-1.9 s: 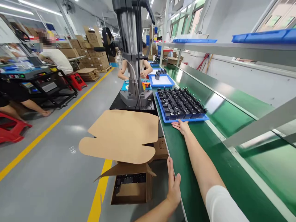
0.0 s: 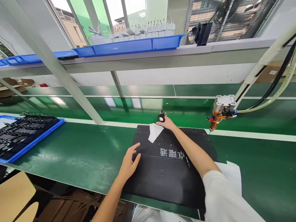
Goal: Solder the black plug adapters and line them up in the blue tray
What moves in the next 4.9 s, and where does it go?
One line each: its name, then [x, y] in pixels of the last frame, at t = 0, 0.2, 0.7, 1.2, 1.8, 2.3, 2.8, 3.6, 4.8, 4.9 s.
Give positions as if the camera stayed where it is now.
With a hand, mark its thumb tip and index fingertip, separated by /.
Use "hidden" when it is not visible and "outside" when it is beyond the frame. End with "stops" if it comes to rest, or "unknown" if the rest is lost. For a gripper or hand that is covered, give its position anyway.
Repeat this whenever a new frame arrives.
black plug adapter: [161, 117] [166, 141] [167, 148] [166, 146] [160, 140] stops
gold soldering tool with hoses: [221, 112] [221, 112] [221, 112] [221, 112] [221, 112] [218, 112] [186, 117] [179, 122] [168, 128] [170, 128]
left hand: [139, 153]/[140, 144] [153, 148]/[154, 139] [170, 150]/[170, 137] [167, 150]/[165, 142] [166, 146]/[164, 136] [167, 147]/[165, 135] stops
right hand: [155, 123]/[157, 119] [160, 147]/[161, 139] [166, 157]/[165, 149] [166, 153]/[165, 143] [195, 136]/[198, 130] [198, 122]/[207, 114] [167, 127]/[173, 124] [162, 132]/[168, 127] [154, 140]/[160, 131] [157, 140]/[162, 132]

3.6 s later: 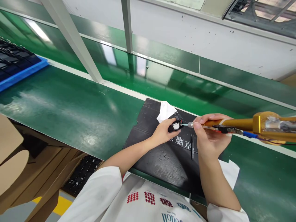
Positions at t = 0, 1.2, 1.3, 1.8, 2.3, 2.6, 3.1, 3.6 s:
black plug adapter: [176, 124] [176, 124] [176, 124] [170, 126] [170, 125] [170, 126] [175, 125] [175, 127]
gold soldering tool with hoses: [261, 126] [260, 138] [261, 138] [267, 122] [262, 119] stops
left hand: [180, 130]/[180, 120] [181, 131]/[181, 120] [181, 131]/[181, 121] [173, 133]/[173, 124] [173, 129]/[174, 125] [174, 128]/[172, 127] [178, 131]/[178, 124] [176, 132]/[179, 125]
right hand: [193, 122]/[209, 119] [189, 134]/[201, 124] [193, 136]/[203, 124] [209, 123]/[215, 118] [210, 120]/[217, 119] [210, 120]/[218, 118] [211, 120]/[216, 118] [209, 120]/[218, 116]

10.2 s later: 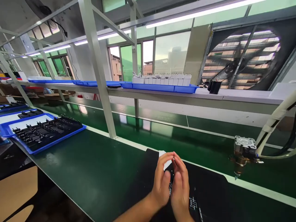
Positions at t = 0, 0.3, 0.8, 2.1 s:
black plug adapter: [169, 179] [169, 179] [176, 180] [169, 178]
left hand: [170, 164]/[172, 156] [162, 158]/[164, 157] [176, 181]/[177, 170] [162, 165]/[162, 165]
right hand: [173, 166]/[172, 156] [180, 167]/[182, 163] [180, 170]/[181, 165] [179, 172]/[177, 166]

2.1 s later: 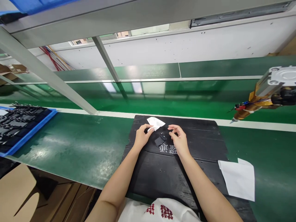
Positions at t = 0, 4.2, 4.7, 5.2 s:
small crumpled white tissue: [155, 123] [190, 136] stops
blue tray with white liner: hidden [55, 145] [89, 144] [105, 152]
left hand: [153, 129]/[153, 128] [83, 144]/[83, 141] [121, 139]/[122, 134] [149, 164]/[147, 148]

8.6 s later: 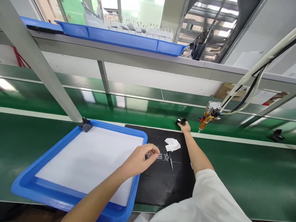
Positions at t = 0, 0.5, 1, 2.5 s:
black plug adapter: [181, 121] [179, 128] [181, 127] [166, 115]
right hand: [177, 120]/[179, 118] [175, 130]/[177, 127] [174, 130]/[176, 125] [165, 128]/[167, 134]

